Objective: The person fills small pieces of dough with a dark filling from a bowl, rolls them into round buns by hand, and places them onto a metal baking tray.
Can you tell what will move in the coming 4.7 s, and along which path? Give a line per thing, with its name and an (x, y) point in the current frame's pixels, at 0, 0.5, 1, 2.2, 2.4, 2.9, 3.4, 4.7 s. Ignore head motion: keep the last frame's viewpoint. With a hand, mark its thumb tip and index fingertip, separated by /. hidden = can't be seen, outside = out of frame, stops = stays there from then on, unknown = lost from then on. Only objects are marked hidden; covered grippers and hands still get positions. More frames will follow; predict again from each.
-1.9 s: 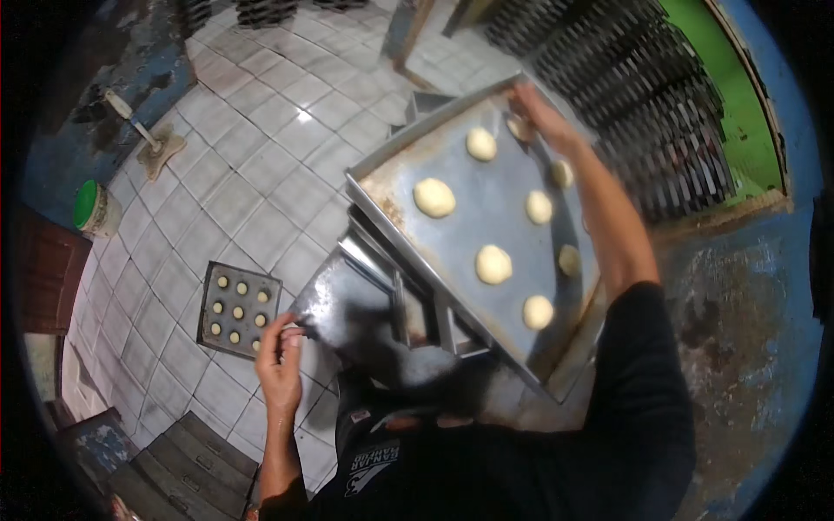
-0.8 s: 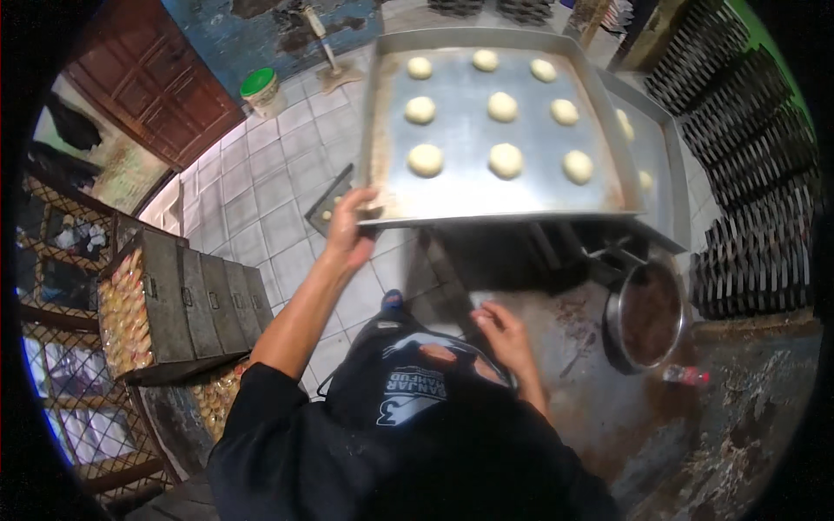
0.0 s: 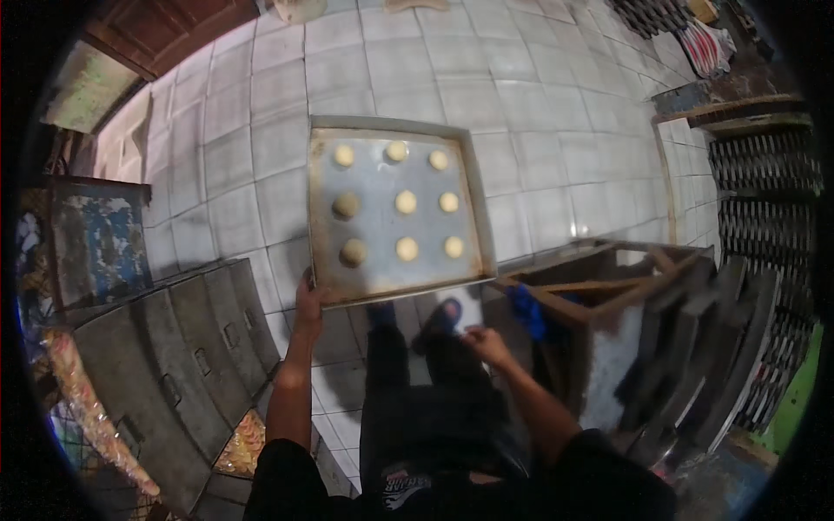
metal baking tray with nine buns: (397, 211) (399, 206) (411, 195) (535, 170) stops
pale dough ball: hidden hidden hidden hidden (742, 430) (742, 430) (723, 457) (647, 467)
left hand: (328, 286)/(321, 264) (341, 253)/(337, 249) (380, 256)/(380, 260) (315, 310)/(310, 314) (374, 269)/(367, 271) (719, 434)/(737, 424) (733, 458)/(736, 443) (642, 481)/(650, 465)
right hand: (461, 339)/(465, 331) (474, 230)/(480, 230) (466, 201)/(470, 202) (411, 343)/(406, 345) (465, 387)/(468, 378) (729, 407)/(720, 409) (719, 464)/(722, 463) (587, 457)/(587, 455)

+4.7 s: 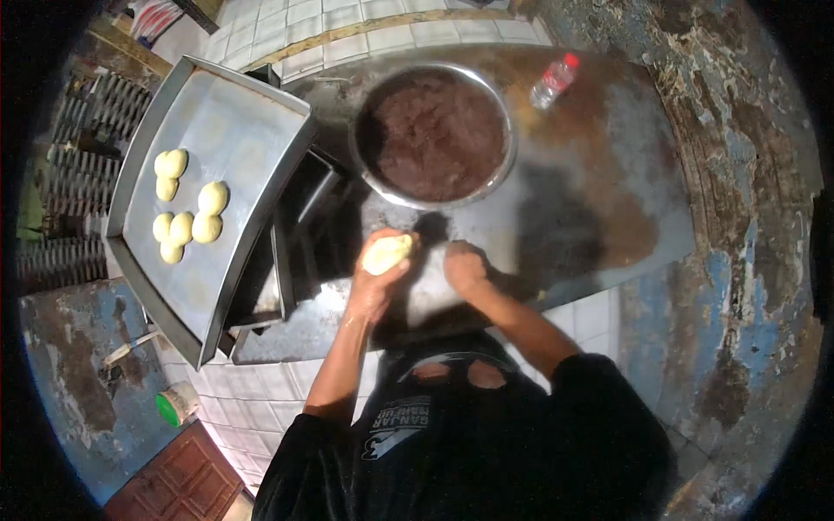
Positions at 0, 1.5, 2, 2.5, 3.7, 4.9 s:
pale dough ball: (386, 254) (425, 260) (444, 314) (405, 330) (206, 124) (206, 124)
pale dough ball: (212, 198) (212, 198) (212, 198) (212, 198) (215, 202) (421, 306)
left hand: (412, 263)/(399, 231) (450, 282)/(429, 243) (474, 325)/(467, 292) (364, 353)/(392, 298) (214, 317)/(195, 300) (431, 306)/(424, 278)
right hand: (451, 259)/(457, 251) (436, 248)/(436, 224) (481, 310)/(483, 292) (400, 387)/(413, 357) (225, 185)/(231, 171) (449, 241)/(450, 237)

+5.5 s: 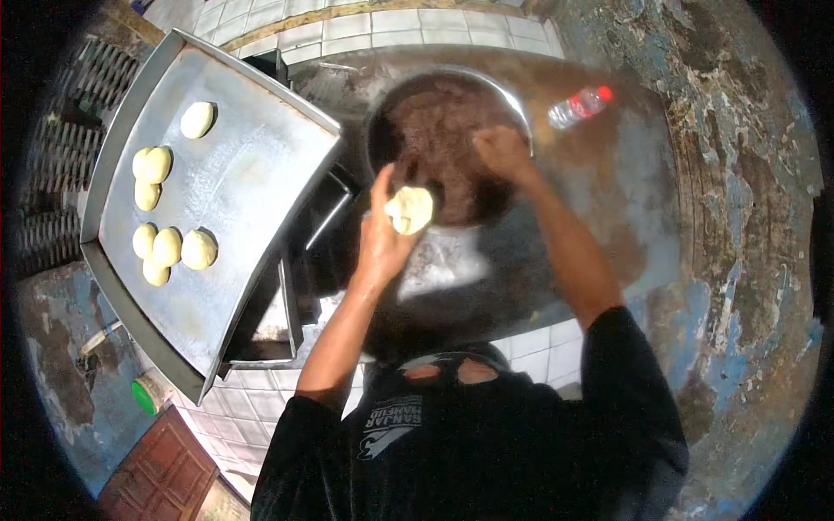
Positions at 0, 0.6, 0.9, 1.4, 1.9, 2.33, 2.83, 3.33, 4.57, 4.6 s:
metal spoon: (469, 134) (440, 259) (439, 266) (439, 266) hidden hidden hidden hidden (459, 193) (471, 165)
pale dough ball: (410, 210) (388, 253) (453, 344) (480, 394) (372, 437) (233, 187) stops
pale dough ball: (198, 249) (198, 249) (198, 249) (198, 249) (198, 249) (198, 249) (198, 249) (311, 350) (383, 264) (385, 253)
left hand: (428, 222)/(403, 180) (402, 255)/(391, 236) (473, 331)/(455, 305) (490, 380)/(482, 354) (375, 422)/(372, 385) (223, 365)/(185, 338) (235, 367)/(201, 344) (277, 363)/(302, 355) (413, 275)/(394, 242) (410, 263)/(389, 228)
right hand: (477, 136)/(476, 137) (461, 287)/(459, 271) (474, 345)/(456, 334) (490, 378)/(480, 370) (383, 413)/(352, 386) (239, 177)/(240, 132) (184, 218)/(198, 200) (315, 392)/(299, 378) (469, 222)/(469, 225) (483, 190)/(481, 196)

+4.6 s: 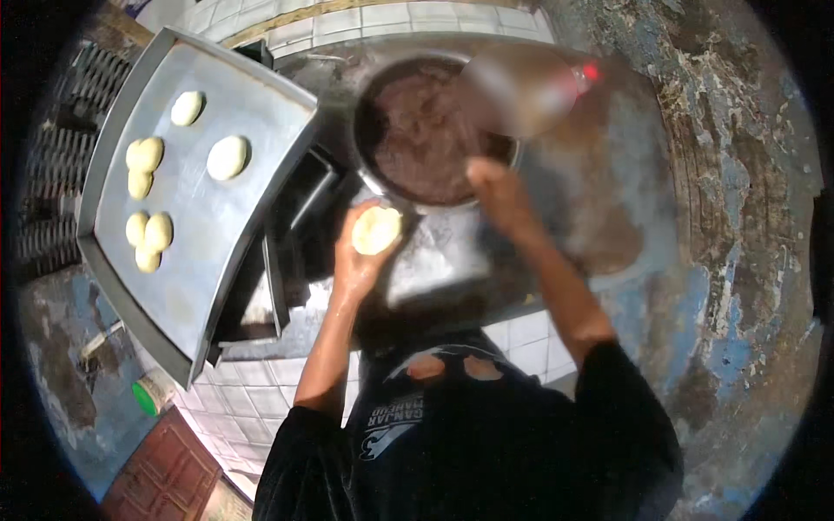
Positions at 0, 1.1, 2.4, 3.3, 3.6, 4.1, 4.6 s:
metal spoon: (464, 146) hidden hidden hidden hidden (432, 233) (456, 94)
pale dough ball: (375, 231) (428, 283) (188, 211) (194, 226) stops
pale dough ball: (158, 232) (158, 232) (158, 232) (241, 329) (444, 318) (421, 311) (396, 196)
left hand: (400, 241)/(380, 205) (455, 292)/(432, 266) (176, 356)/(143, 332) (209, 353)/(220, 321) (424, 321)/(445, 323) (433, 312)/(430, 295) (422, 203)/(403, 174)
right hand: (476, 170)/(474, 176) (448, 289)/(434, 266) (178, 230)/(179, 187) (238, 377)/(213, 352) (455, 351)/(446, 333) (438, 263)/(434, 260) (469, 101)/(469, 100)

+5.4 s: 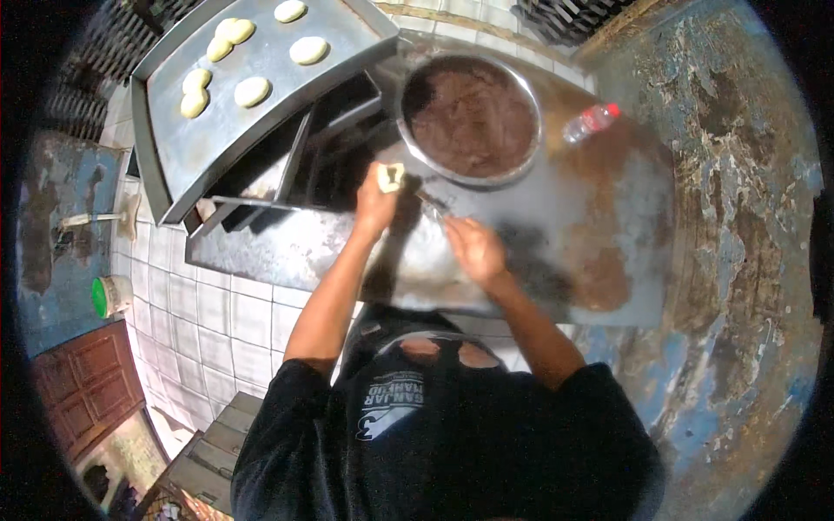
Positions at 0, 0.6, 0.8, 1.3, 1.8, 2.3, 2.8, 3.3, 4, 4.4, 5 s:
metal spoon: (434, 207) (427, 227) (427, 227) (427, 227) (427, 227) (427, 227) (427, 227) (432, 218) (453, 112) (419, 200) hidden
pale dough ball: (390, 177) (409, 301) (390, 323) (207, 297) (184, 173) (186, 157) stops
pale dough ball: (193, 103) (193, 103) (193, 103) (193, 103) (193, 103) (180, 133) (404, 307) (410, 265) (398, 136) (381, 167) (436, 291)
left hand: (399, 183)/(390, 163) (429, 289)/(428, 274) (408, 311)/(380, 264) (192, 270)/(209, 223) (141, 261)/(127, 243) (160, 237)/(158, 219) (386, 277)/(402, 290) (420, 270)/(425, 249) (415, 148)/(404, 123) (387, 173)/(383, 158) (464, 305)/(454, 284)
right hand: (447, 234)/(452, 215) (440, 298)/(439, 276) (415, 300)/(405, 283) (207, 254)/(212, 255) (199, 182)/(180, 162) (179, 149)/(194, 125) (406, 312)/(402, 300) (439, 229)/(439, 222) (469, 133)/(466, 136) (436, 230)/(438, 216) (466, 307)/(474, 270)

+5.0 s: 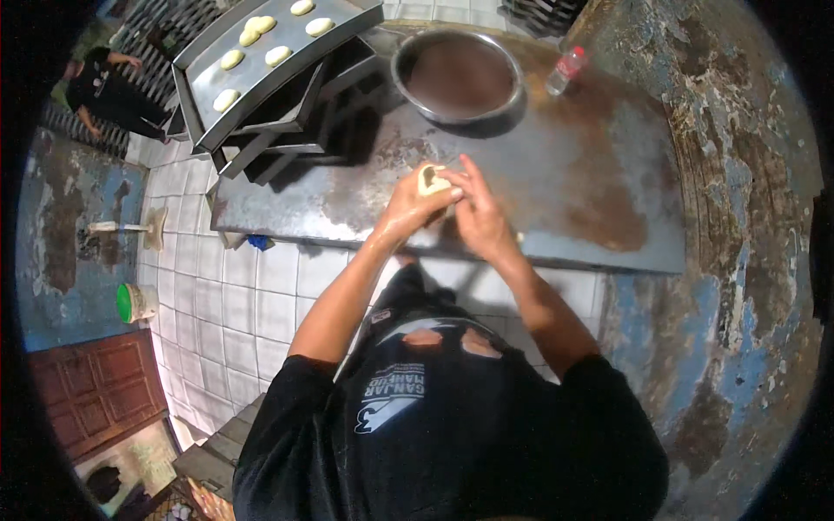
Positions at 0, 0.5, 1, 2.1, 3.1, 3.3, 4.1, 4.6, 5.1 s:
metal spoon: hidden hidden hidden hidden hidden hidden (424, 153) (462, 50) (419, 79)
pale dough ball: (433, 181) (421, 195) (416, 181) (244, 133) (203, 62) stops
pale dough ball: (232, 59) (232, 59) (232, 59) (232, 59) (218, 68) (215, 106) (394, 216) (401, 94) (398, 82)
left hand: (460, 193)/(451, 181) (451, 194)/(455, 176) (438, 178)/(446, 169) (203, 112)/(218, 97) (175, 144)/(178, 133) (221, 108)/(242, 97) (397, 217)/(402, 207) (419, 114)/(408, 91) (412, 94)/(396, 78)
right hand: (464, 198)/(464, 156) (455, 187)/(477, 172) (462, 169)/(491, 130) (204, 106)/(209, 125) (228, 62)/(234, 55) (228, 108)/(226, 86) (414, 180)/(414, 178) (470, 57)/(473, 63) (440, 93)/(439, 91)

